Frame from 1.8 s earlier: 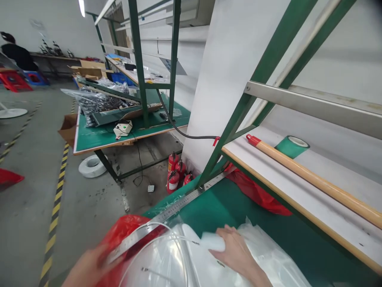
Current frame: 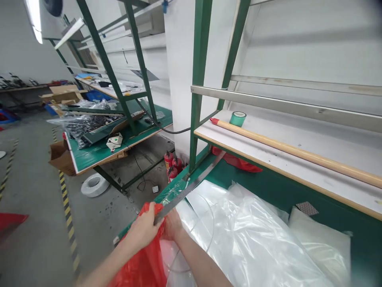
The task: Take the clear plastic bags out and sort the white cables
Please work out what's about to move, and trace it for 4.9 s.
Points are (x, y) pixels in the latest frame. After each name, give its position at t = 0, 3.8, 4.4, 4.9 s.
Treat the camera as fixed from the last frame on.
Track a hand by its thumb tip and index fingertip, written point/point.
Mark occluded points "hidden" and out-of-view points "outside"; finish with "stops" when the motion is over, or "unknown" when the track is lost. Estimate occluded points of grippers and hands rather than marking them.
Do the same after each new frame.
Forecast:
long steel ruler: (191, 187) (197, 181) stops
red plastic bag: (143, 261) (246, 284) outside outside
folded stack of clear plastic bags: (179, 265) outside outside outside
left hand: (162, 219)/(159, 213) (211, 223)/(210, 230) (187, 247)/(183, 249) (159, 255)/(160, 255)
right hand: (156, 222)/(157, 214) outside/(247, 269) (241, 277)/(239, 268) (185, 251)/(184, 240)

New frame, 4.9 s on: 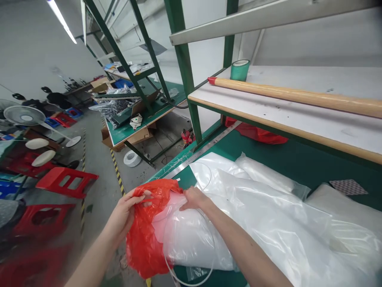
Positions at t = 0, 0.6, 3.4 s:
red plastic bag: (146, 227) (143, 228) (153, 216)
folded stack of clear plastic bags: (191, 237) (183, 236) (209, 245)
left hand: (145, 193)/(146, 193) (142, 197)/(143, 198) (199, 223)/(197, 225)
right hand: (181, 202)/(181, 195) (180, 197)/(182, 193) (360, 267)/(368, 254)

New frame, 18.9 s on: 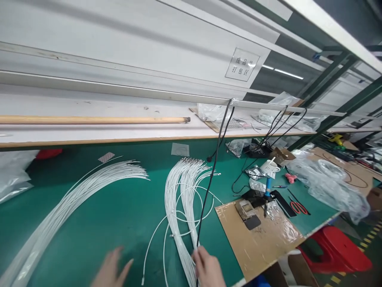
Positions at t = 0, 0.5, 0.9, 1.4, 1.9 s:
single white cable: (153, 235) (151, 231) (150, 228) (149, 225) (161, 232)
single white cable: (165, 243) (165, 243) (165, 243) (216, 241) (211, 214)
right hand: (191, 249)/(192, 254) (198, 232)/(198, 234) (201, 213)/(199, 216) (244, 234)/(239, 246) (202, 154)/(198, 155)

